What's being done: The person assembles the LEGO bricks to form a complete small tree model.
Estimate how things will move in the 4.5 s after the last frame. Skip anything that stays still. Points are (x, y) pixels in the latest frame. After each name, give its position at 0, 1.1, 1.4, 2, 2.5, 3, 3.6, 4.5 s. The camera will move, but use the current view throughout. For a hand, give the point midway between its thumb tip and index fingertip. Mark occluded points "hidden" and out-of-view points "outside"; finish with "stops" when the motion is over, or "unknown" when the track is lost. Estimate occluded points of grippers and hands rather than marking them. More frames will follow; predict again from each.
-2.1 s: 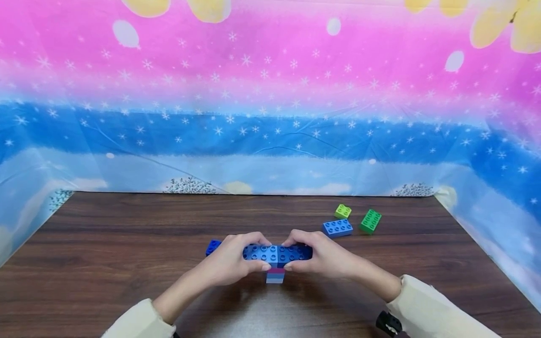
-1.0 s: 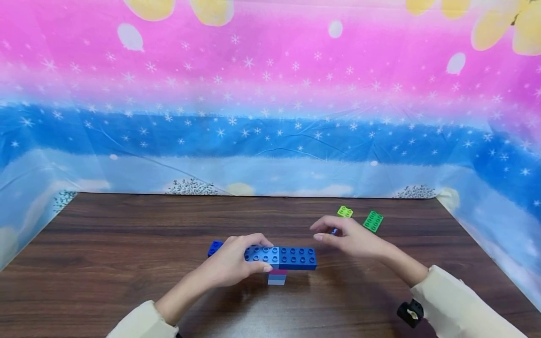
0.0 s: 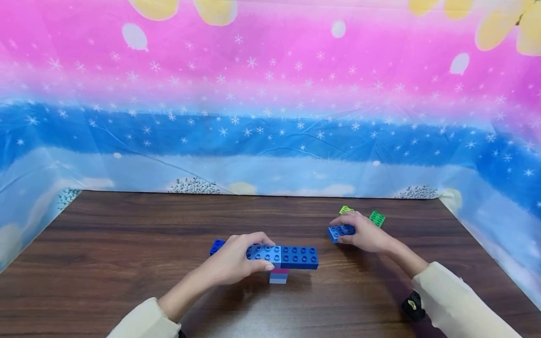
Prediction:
light blue rectangular brick: (342, 233) (341, 232) (333, 229) (314, 242) (299, 248) (294, 249) stops
right hand: (326, 228) (323, 228) (316, 226) (296, 238) (283, 245) (276, 247) stops

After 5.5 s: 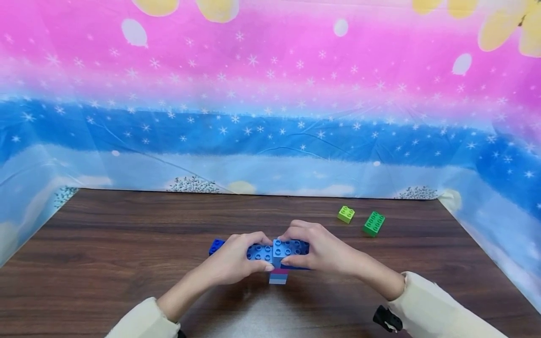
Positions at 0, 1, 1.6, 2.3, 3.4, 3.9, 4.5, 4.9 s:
left hand: (269, 251) (269, 251) (271, 250) (275, 245) (253, 231) (226, 234) (219, 241) (218, 244)
right hand: (274, 250) (282, 245) (291, 247) stops

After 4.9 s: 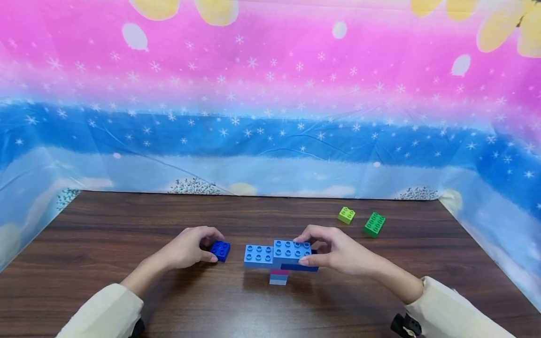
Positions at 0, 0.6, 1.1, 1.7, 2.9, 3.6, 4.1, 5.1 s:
dark blue square brick: (220, 251) (218, 250) (220, 243) (232, 240) (263, 249) stops
left hand: (219, 245) (217, 245) (219, 238) (231, 236) (260, 245) (263, 246) stops

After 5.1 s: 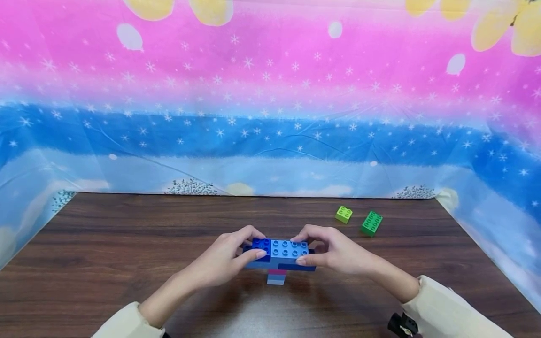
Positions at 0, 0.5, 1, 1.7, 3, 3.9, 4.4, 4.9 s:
green rectangular brick: (372, 223) (372, 223) (372, 223) (372, 223) (371, 224) (371, 228) (368, 231) (359, 232)
right hand: (288, 247) (289, 247) (289, 247) (289, 247) (350, 223) (357, 225) (355, 227) (346, 229)

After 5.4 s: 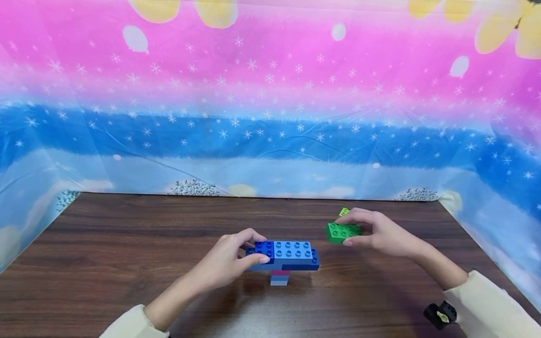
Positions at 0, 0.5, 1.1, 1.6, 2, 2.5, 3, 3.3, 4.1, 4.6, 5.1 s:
green rectangular brick: (343, 233) (323, 232) (293, 241) (286, 244) stops
right hand: (330, 230) (312, 230) (282, 237) (274, 241) (274, 241) (274, 241) (278, 239) (290, 237) (295, 238) stops

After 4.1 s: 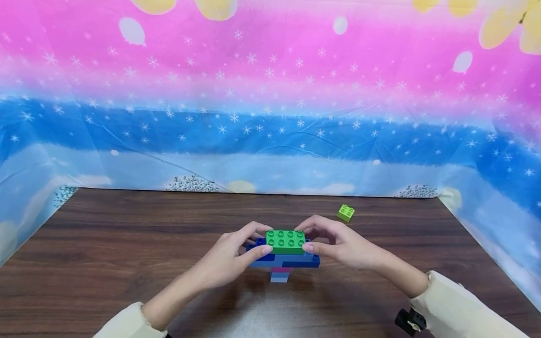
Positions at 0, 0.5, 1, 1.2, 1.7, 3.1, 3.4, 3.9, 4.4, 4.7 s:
lime green square brick: (346, 212) (346, 212) (346, 212) (346, 212) (346, 212) (346, 213) (346, 213) (344, 216) (344, 223) (340, 222)
right hand: (294, 235) (294, 238) (294, 238) (294, 238) (297, 236) (338, 209) (337, 210) (337, 212) (338, 219) (334, 218)

